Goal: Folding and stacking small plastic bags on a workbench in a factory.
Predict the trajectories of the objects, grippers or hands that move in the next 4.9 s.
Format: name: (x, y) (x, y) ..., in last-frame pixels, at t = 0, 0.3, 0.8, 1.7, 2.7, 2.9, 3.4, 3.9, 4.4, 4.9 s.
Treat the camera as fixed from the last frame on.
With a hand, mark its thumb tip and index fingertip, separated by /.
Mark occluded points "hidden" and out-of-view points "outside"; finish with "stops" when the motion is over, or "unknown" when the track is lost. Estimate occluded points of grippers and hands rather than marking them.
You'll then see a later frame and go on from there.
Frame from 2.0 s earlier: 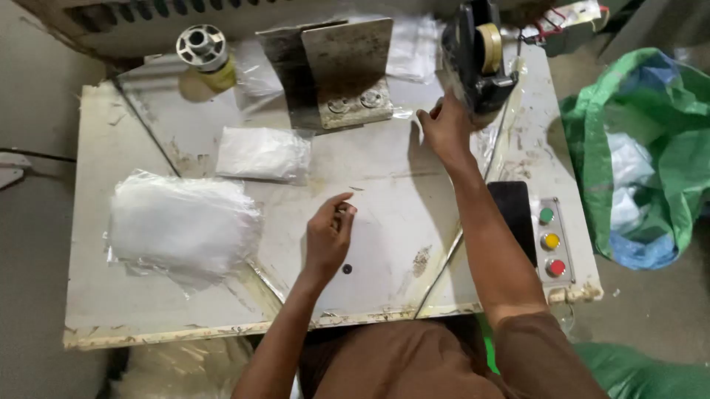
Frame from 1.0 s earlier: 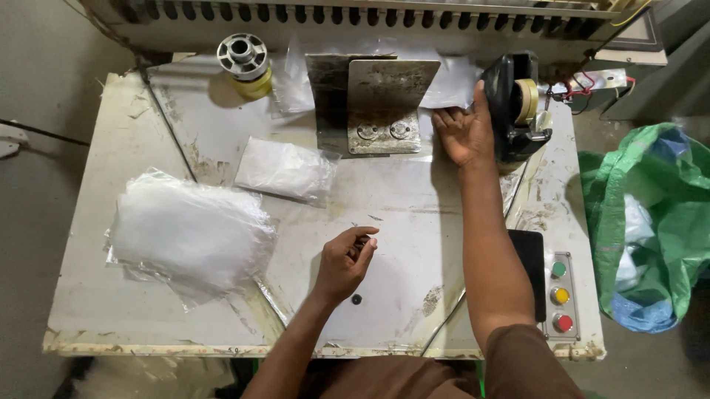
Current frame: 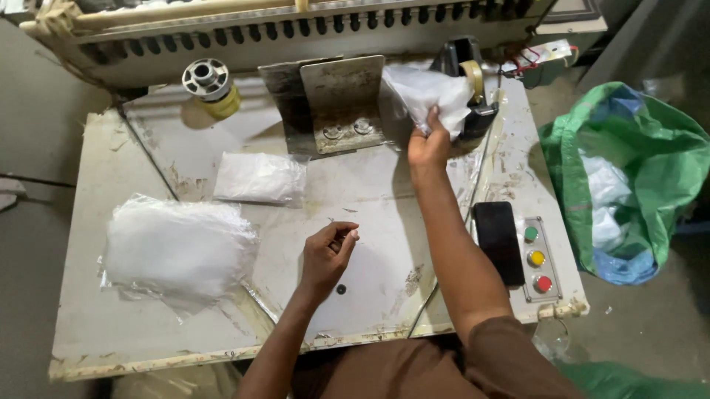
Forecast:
bundle of clear plastic bags: (427, 94) (450, 133) (403, 230) (334, 270) (320, 263) (331, 266) (341, 272) (350, 245) (403, 353) (375, 333)
bundle of clear plastic bags: hidden hidden hidden (420, 268) (418, 196) stops
loose clear plastic bag: hidden hidden hidden hidden (452, 177) (452, 177) (458, 155) hidden hidden hidden
left hand: (354, 235)/(357, 230) (452, 169)/(433, 173) (405, 249)/(405, 256) (316, 269)/(309, 275) (312, 277)/(321, 282) (325, 279)/(336, 277) (320, 273)/(333, 271) (351, 235)/(353, 243) (338, 330)/(366, 320) (348, 343)/(365, 352)
right hand: (438, 103)/(438, 99) (470, 166)/(468, 163) (465, 227)/(457, 194) (384, 248)/(392, 252) (467, 123)/(503, 106) (450, 114)/(490, 103) (475, 160)/(480, 156) (351, 258)/(356, 248) (406, 325)/(389, 323) (395, 326)/(372, 300)

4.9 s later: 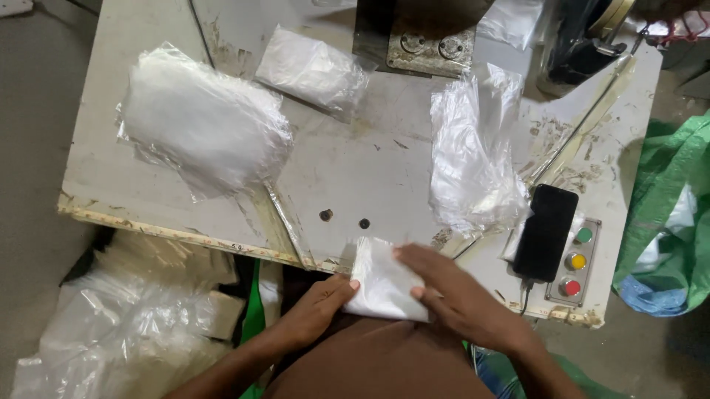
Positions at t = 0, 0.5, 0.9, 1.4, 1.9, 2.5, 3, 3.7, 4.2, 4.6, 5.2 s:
bundle of clear plastic bags: (386, 283) (376, 265) (394, 210) (420, 209) (352, 240) (411, 181) (381, 204) (378, 212) (383, 227) (386, 256) (386, 247)
small clear wrapper bag: hidden hidden hidden (239, 158) (377, 266) (387, 167) (384, 202) (383, 207) (387, 217) (390, 256) (393, 250)
left hand: (355, 282)/(368, 295) (367, 250)/(362, 245) (379, 200)/(371, 170) (268, 174)/(253, 162) (347, 214)/(358, 215) (405, 242)/(407, 204) (419, 259)/(430, 238) (386, 237)/(383, 197) (387, 236)/(360, 183) (381, 237)/(379, 225) (386, 226)/(394, 200)
right hand: (415, 287)/(394, 251) (417, 268)/(398, 248) (412, 233)/(415, 222) (414, 222)/(415, 202) (344, 260)/(340, 230) (428, 180)/(417, 171) (413, 223)/(415, 229) (368, 256)/(374, 212) (398, 226)/(401, 195) (391, 231)/(390, 220) (397, 227)/(401, 227)

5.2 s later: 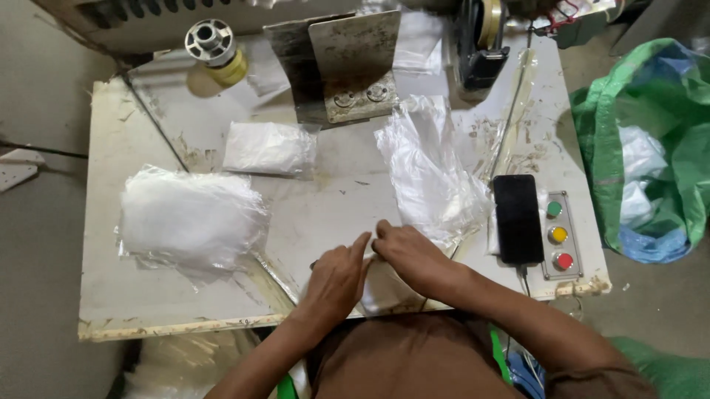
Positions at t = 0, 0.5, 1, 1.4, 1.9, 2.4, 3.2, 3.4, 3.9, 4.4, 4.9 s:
bundle of clear plastic bags: (379, 279) (363, 245) (359, 238) (371, 237) (398, 238) (432, 194) stops
bundle of clear plastic bags: (428, 172) (428, 172) (428, 172) (428, 172) (428, 172) (426, 169) (426, 269) (402, 362) (377, 343) (371, 293) (371, 249)
small clear wrapper bag: (379, 279) (364, 248) (357, 241) (369, 238) (397, 235) (394, 271) hidden hidden hidden hidden hidden
left hand: (368, 260)/(368, 234) (350, 259)/(361, 244) (351, 260)/(362, 246) (364, 262)/(377, 249) (409, 257)/(414, 251) (374, 194)/(363, 177) (368, 264)/(362, 248) (368, 338)/(380, 332) (352, 349)/(373, 327) (364, 282)/(348, 272) (350, 258)/(329, 230)
right hand: (378, 257)/(381, 257) (466, 59)/(508, 43) (498, 30)/(512, 62) (502, 69)/(495, 85) (422, 271)/(427, 264) (436, 165)/(466, 149) (423, 269)/(416, 256) (411, 354)/(383, 338) (392, 348)/(367, 327) (373, 297)/(377, 299) (390, 273)/(390, 259)

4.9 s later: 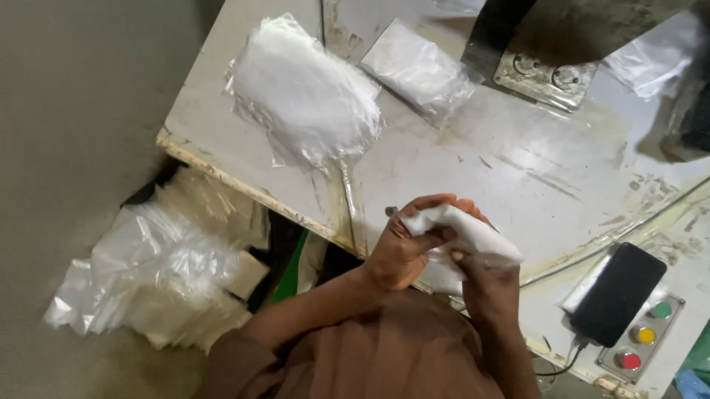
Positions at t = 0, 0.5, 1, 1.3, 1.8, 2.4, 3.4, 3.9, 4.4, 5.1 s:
bundle of clear plastic bags: (464, 233) (503, 216) (446, 248) (507, 220) (502, 236) (513, 283) (495, 206) (467, 233) (472, 229) (460, 248)
small clear wrapper bag: hidden (329, 140) (425, 212) (470, 161) (459, 193) (489, 252) (485, 202) (460, 231) (465, 226) (457, 240)
left hand: (457, 234)/(453, 195) (320, 149)/(323, 149) (427, 224)/(434, 229) (426, 200)/(449, 177) (441, 206)/(450, 196) (460, 257)/(471, 262) (500, 278)/(525, 274) (459, 244)/(473, 200) (457, 257)/(476, 218) (453, 243)/(464, 212)
right hand: (461, 264)/(468, 251) (501, 222)/(514, 202) (451, 252)/(448, 232) (504, 234)/(516, 212) (493, 248)/(509, 226) (522, 288)/(507, 260) (490, 235)/(480, 246) (479, 222)/(472, 242) (431, 272)/(464, 232) (474, 244)/(483, 219)

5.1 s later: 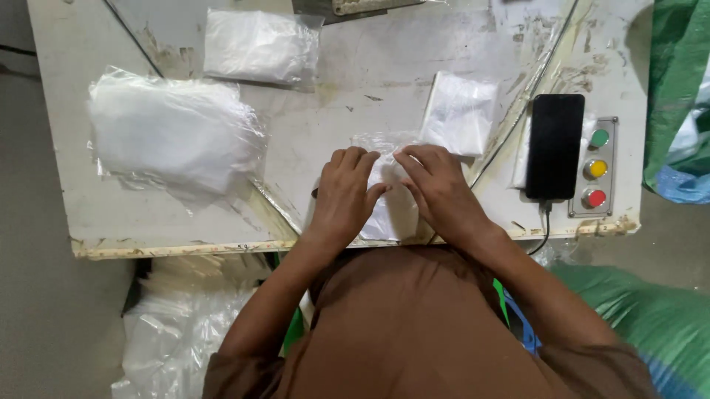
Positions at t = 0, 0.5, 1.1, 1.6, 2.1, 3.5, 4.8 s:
bundle of clear plastic bags: (459, 114) (459, 114) (459, 114) (459, 114) (459, 114) outside hidden
bundle of clear plastic bags: (386, 194) (393, 225) (369, 118) (392, 157) (424, 159) outside hidden
small clear wrapper bag: (386, 186) (393, 225) (369, 118) (392, 157) (424, 159) hidden hidden
left hand: (387, 190)/(378, 157) (388, 211)/(389, 182) (358, 148)/(373, 122) (387, 181)/(403, 168) (446, 189)/(447, 180) (394, 114)/(394, 98) (383, 115)/(388, 112)
right hand: (401, 181)/(396, 154) (407, 207)/(403, 196) outside outside (454, 187)/(464, 183) outside outside

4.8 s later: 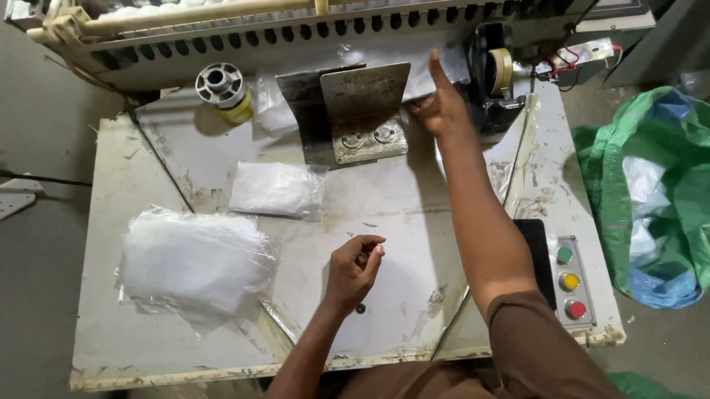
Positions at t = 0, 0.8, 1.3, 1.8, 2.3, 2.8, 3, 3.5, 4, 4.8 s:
bundle of clear plastic bags: (430, 72) (468, 121) (514, 244) (370, 298) (358, 293) (355, 294) (287, 277) (309, 290) (327, 304) (331, 318)
bundle of clear plastic bags: hidden hidden hidden hidden (439, 297) (447, 294) (445, 272) (430, 267) stops
long clear plastic bag: hidden hidden (524, 222) (524, 222) (524, 222) (524, 222) (524, 222) (466, 189) (467, 161) hidden
left hand: (380, 248)/(384, 244) (407, 244)/(397, 226) (485, 209)/(496, 204) (361, 315)/(338, 322) (328, 310)/(323, 306) (322, 300)/(319, 302) (270, 279)/(265, 290) (293, 298)/(286, 336) (309, 306)/(320, 304) (313, 314)/(325, 326)
right hand: (433, 57)/(428, 71) (484, 142)/(477, 133) (596, 316)/(603, 270) (406, 282)/(362, 231) (418, 280)/(421, 279) (420, 269)/(422, 269) (431, 235)/(448, 239) (395, 183)/(428, 177) (484, 117)/(485, 127) (417, 149)/(414, 140)

